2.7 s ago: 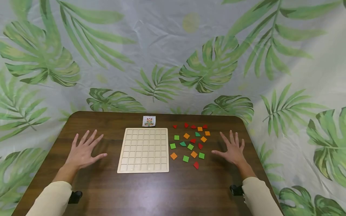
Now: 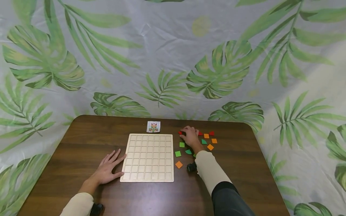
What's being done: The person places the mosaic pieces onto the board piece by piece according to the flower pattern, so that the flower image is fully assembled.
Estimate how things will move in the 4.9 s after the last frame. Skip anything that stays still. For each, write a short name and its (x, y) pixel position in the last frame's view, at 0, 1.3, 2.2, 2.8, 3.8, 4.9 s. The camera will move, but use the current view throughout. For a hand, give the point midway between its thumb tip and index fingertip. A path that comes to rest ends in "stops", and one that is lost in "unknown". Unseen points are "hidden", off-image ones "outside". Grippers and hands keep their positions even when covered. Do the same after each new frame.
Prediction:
small red triangle tile: (181, 133) (181, 134) (175, 139) (162, 141) (152, 142) (150, 143)
right hand: (182, 132) (183, 134) (178, 139) (165, 140) (154, 142) (153, 143)

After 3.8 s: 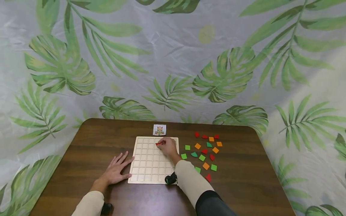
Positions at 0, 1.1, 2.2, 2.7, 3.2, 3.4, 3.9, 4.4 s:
right hand: (160, 144) (159, 145) (159, 144) (164, 142) (186, 143) (194, 145) (204, 148) (207, 150)

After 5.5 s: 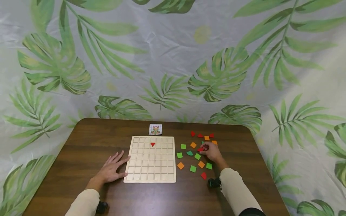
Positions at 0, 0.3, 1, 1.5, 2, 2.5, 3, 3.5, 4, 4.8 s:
red quarter-circle tile: (201, 149) (200, 149) (199, 148) (195, 145) (188, 143) (179, 141) (169, 141) (159, 143) (158, 145) (158, 146)
right hand: (202, 149) (203, 149) (202, 147) (197, 144) (191, 141) (182, 140) (172, 140) (163, 141) (161, 143) (161, 145)

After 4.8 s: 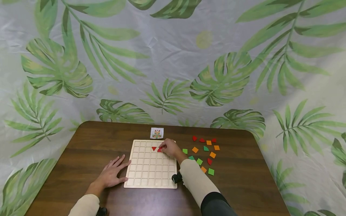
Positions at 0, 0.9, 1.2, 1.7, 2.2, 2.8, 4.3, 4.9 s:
red quarter-circle tile: (209, 162) (209, 162) (209, 162) (210, 161) (210, 160) (209, 160) (204, 157) (196, 152)
right hand: (163, 148) (178, 144) (190, 146) (206, 153) (211, 160) (210, 160) (205, 156) (198, 152)

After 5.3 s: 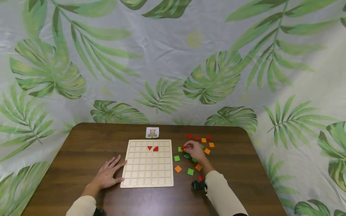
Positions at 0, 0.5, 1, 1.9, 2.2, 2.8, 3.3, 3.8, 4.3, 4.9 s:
red quarter-circle tile: (183, 148) (173, 148) (163, 146) (149, 144) (146, 146) (143, 148) stops
right hand: (186, 148) (175, 148) (165, 146) (152, 143) (149, 144) (145, 145) (145, 147) (145, 149) (145, 148) (163, 144)

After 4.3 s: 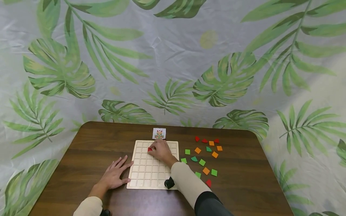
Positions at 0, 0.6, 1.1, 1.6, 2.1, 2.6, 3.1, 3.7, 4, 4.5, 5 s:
orange square tile: (198, 151) (198, 151) (198, 150) (198, 150) (197, 150) (197, 150) (196, 151) (189, 148) (181, 150) (169, 151) (159, 151)
right hand: (152, 150) (170, 146) (189, 148) (199, 150) (199, 150) (200, 151) (199, 150) (191, 148) (185, 149) (172, 149) (162, 150)

